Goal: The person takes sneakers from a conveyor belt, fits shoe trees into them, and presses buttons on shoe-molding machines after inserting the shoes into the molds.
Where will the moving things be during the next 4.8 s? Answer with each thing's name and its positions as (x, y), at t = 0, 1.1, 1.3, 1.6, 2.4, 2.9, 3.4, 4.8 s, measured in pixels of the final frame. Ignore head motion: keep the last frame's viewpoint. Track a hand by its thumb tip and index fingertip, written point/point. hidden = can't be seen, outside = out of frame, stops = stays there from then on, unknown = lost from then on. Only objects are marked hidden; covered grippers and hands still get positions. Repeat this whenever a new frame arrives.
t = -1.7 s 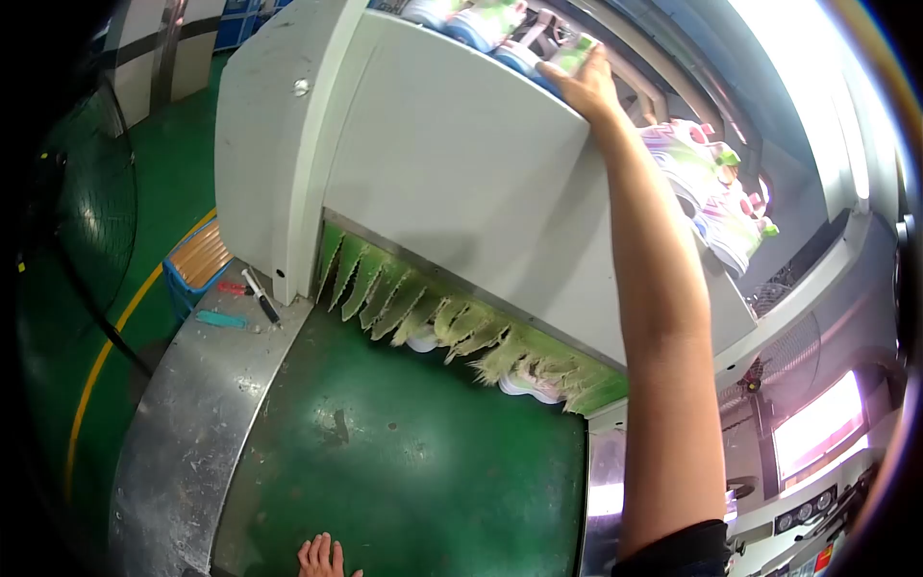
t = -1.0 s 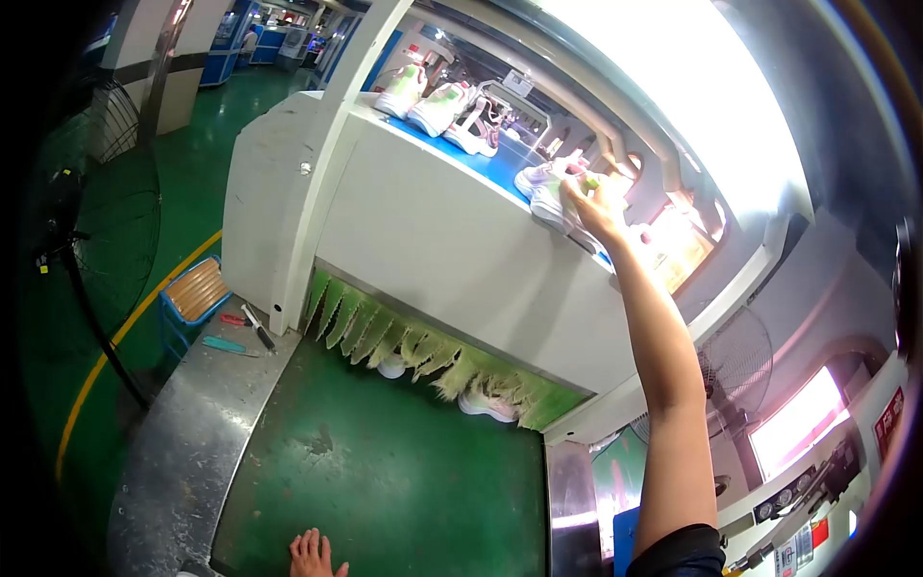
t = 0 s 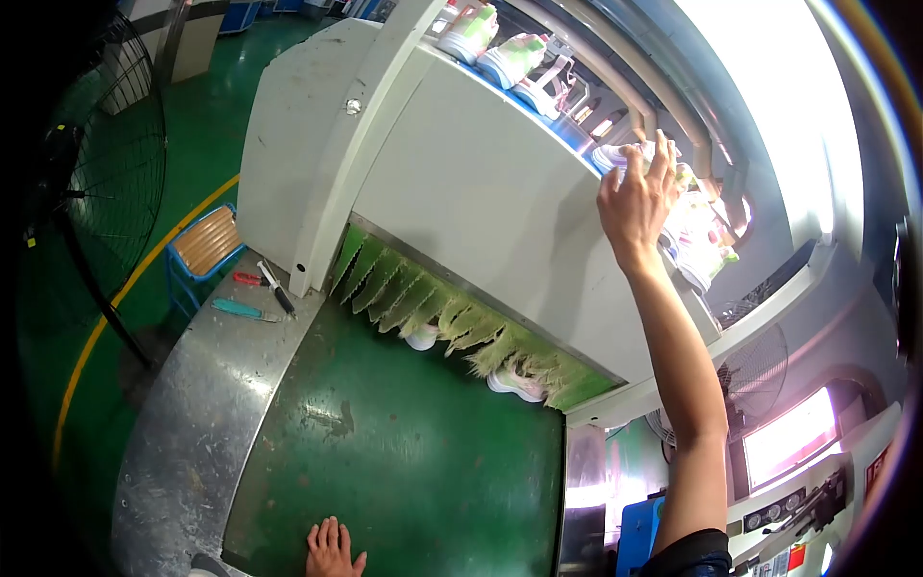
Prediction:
black and pink sneaker: (545, 87) (559, 83) (600, 132) (609, 142) (610, 134) (610, 134) (610, 134) hidden
white sneaker with green heel: (512, 59) (512, 59) (512, 59) (512, 59) (512, 59) (508, 52) (567, 102) hidden
right hand: (620, 169)/(628, 151) (568, 70)/(583, 77) (621, 107)/(623, 109) (629, 124)/(646, 127) (619, 184)/(658, 159) (491, 47)/(540, 38) (576, 84)/(605, 81) (529, 389)/(536, 357)

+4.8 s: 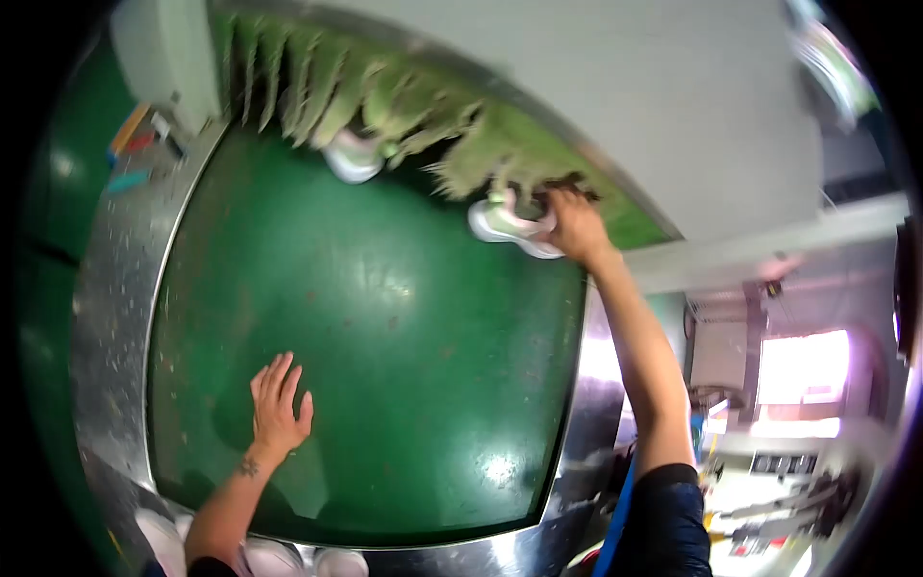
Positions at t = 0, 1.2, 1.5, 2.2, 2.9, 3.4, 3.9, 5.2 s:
pink and white sneaker: (516, 225) outside outside (679, 548) (690, 487) stops
pink and white sneaker: hidden (698, 508) (698, 508) (723, 488) (638, 483) (643, 576) outside hidden
left hand: (306, 397)/(297, 369) outside (676, 571)/(684, 551) (724, 475)/(719, 468) (626, 519)/(617, 492) outside outside unknown
right hand: (534, 243)/(547, 194) outside outside (687, 562)/(679, 557) (696, 480)/(694, 489) outside outside unknown

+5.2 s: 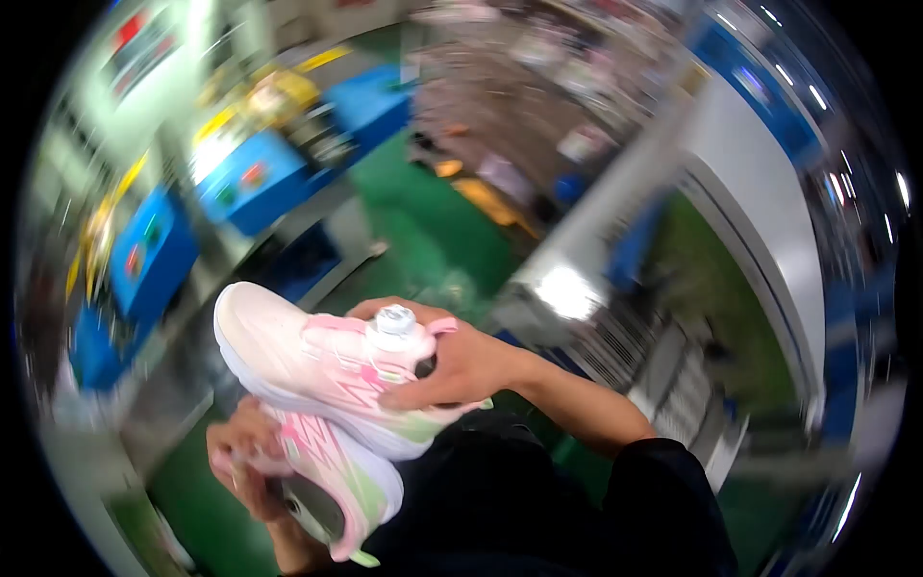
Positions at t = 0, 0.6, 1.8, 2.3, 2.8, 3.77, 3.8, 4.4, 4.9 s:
pink and white sneaker: (325, 476) (650, 358) hidden hidden hidden hidden hidden hidden hidden
pink and white sneaker: (339, 368) (709, 404) hidden hidden hidden hidden hidden hidden hidden
pink and white sneaker: outside outside outside outside hidden (256, 171) (257, 170) (177, 145) (179, 157)
pink and white sneaker: (262, 100) (262, 100) hidden hidden hidden (197, 176) (198, 176) (87, 326) (122, 419)
left hand: (231, 467)/(245, 454) (684, 342)/(681, 334) outside outside unknown
right hand: (391, 406)/(366, 334) (726, 404)/(739, 394) outside outside/(192, 565) outside/(142, 564) (264, 175)/(286, 159) (265, 175)/(288, 158) (165, 124)/(172, 134) (169, 156)/(180, 135)

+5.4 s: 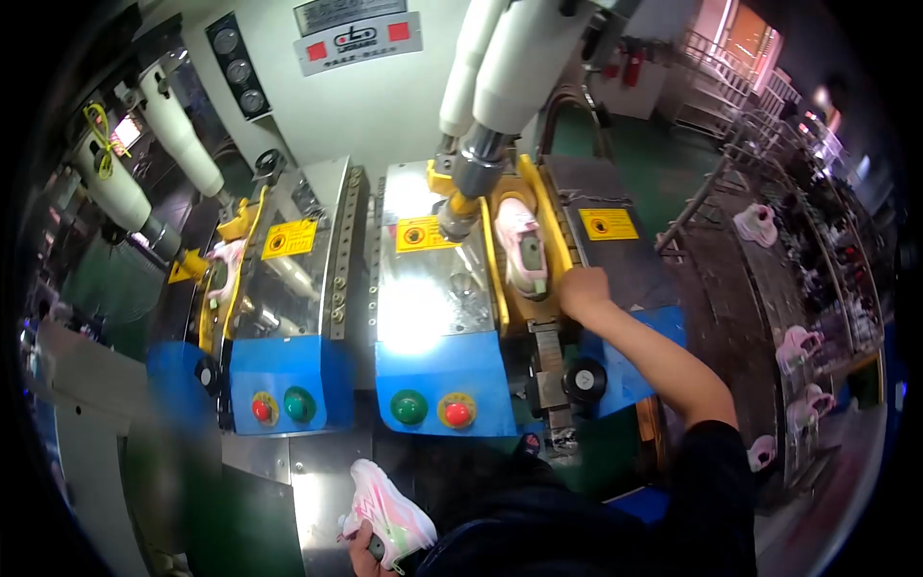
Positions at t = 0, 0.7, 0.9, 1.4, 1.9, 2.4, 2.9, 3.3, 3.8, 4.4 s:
pink and white sneaker: (224, 274) (224, 274) (224, 274) (224, 274) (224, 274) (224, 274) (224, 274) (224, 274) (224, 274) (295, 223)
pink and white sneaker: (387, 515) (382, 515) (379, 506) (334, 560) (295, 538) (326, 539) stops
pink and white sneaker: (161, 484) (161, 484) (161, 484) (161, 484) (161, 484) (161, 484) (193, 509) outside (367, 547) (351, 410)
left hand: (365, 525)/(373, 518) (370, 527)/(365, 510) (363, 517)/(359, 498) (345, 569)/(333, 553) (315, 539)/(292, 540) outside outside outside outside/(296, 555) (280, 224)/(273, 209)
right hand: (567, 290)/(570, 288) (525, 313)/(532, 308) (357, 392)/(351, 363) (349, 530)/(337, 524) (303, 556)/(303, 552) (177, 515)/(161, 509) (186, 518)/(171, 512) unknown

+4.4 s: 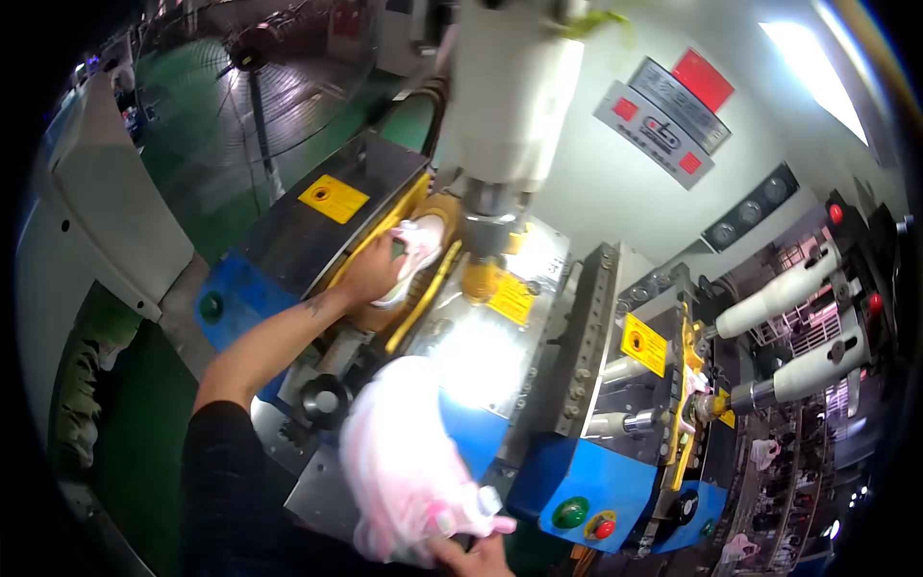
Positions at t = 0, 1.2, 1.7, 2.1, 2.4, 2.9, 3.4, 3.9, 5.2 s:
pink and white sneaker: (408, 257) (246, 475) outside outside outside outside hidden hidden hidden
pink and white sneaker: (282, 515) (282, 515) (282, 515) (282, 515) (330, 528) outside hidden hidden hidden
pink and white sneaker: (411, 462) (444, 234) stops
left hand: (403, 260)/(400, 238) (201, 506)/(219, 481) outside outside outside unknown
right hand: (429, 542)/(441, 515) (397, 442)/(410, 399) outside outside outside/(346, 560) unknown

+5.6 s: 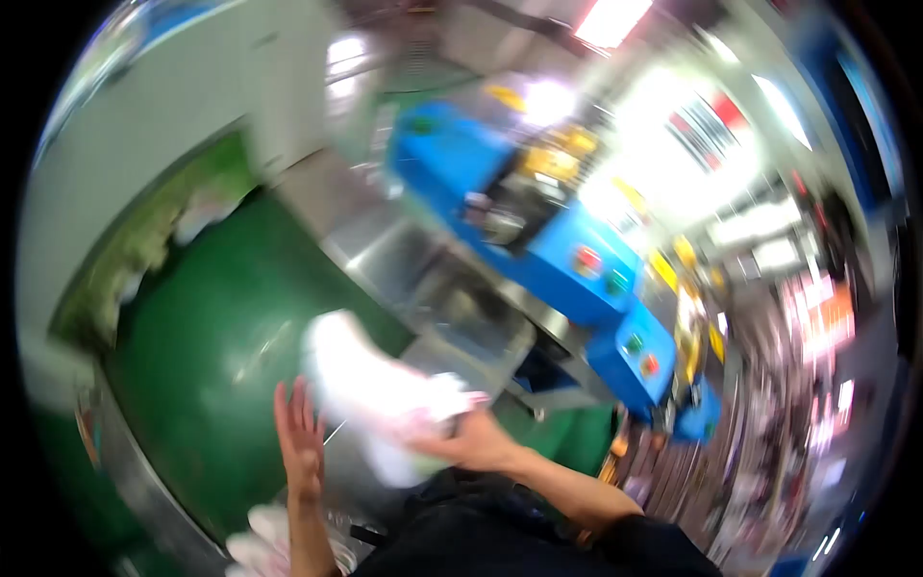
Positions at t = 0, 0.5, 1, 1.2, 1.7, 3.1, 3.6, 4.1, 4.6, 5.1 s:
pink and white sneaker: hidden (733, 298) (684, 291) (687, 288) (685, 325) (599, 343) (578, 355) (425, 380) (432, 366) (432, 366)
pink and white sneaker: (382, 397) (677, 380) (729, 400) (724, 399) (697, 297) (685, 280) (685, 280) (685, 280) hidden hidden
left hand: (315, 434)/(283, 378) (675, 384)/(658, 356) (685, 294)/(677, 276) (687, 287)/(683, 275) (669, 356)/(640, 336) (584, 346)/(570, 341) (567, 357)/(554, 352) (462, 395)/(416, 395) (261, 395)/(239, 388) (194, 430)/(180, 418)
right hand: (419, 447)/(415, 418) (690, 395)/(674, 386) (739, 419)/(732, 410) (731, 416)/(729, 408) (702, 287)/(696, 285) (697, 320)/(700, 324) (624, 270)/(630, 254) (543, 382)/(535, 379) (298, 340)/(292, 324) (206, 207)/(195, 181)

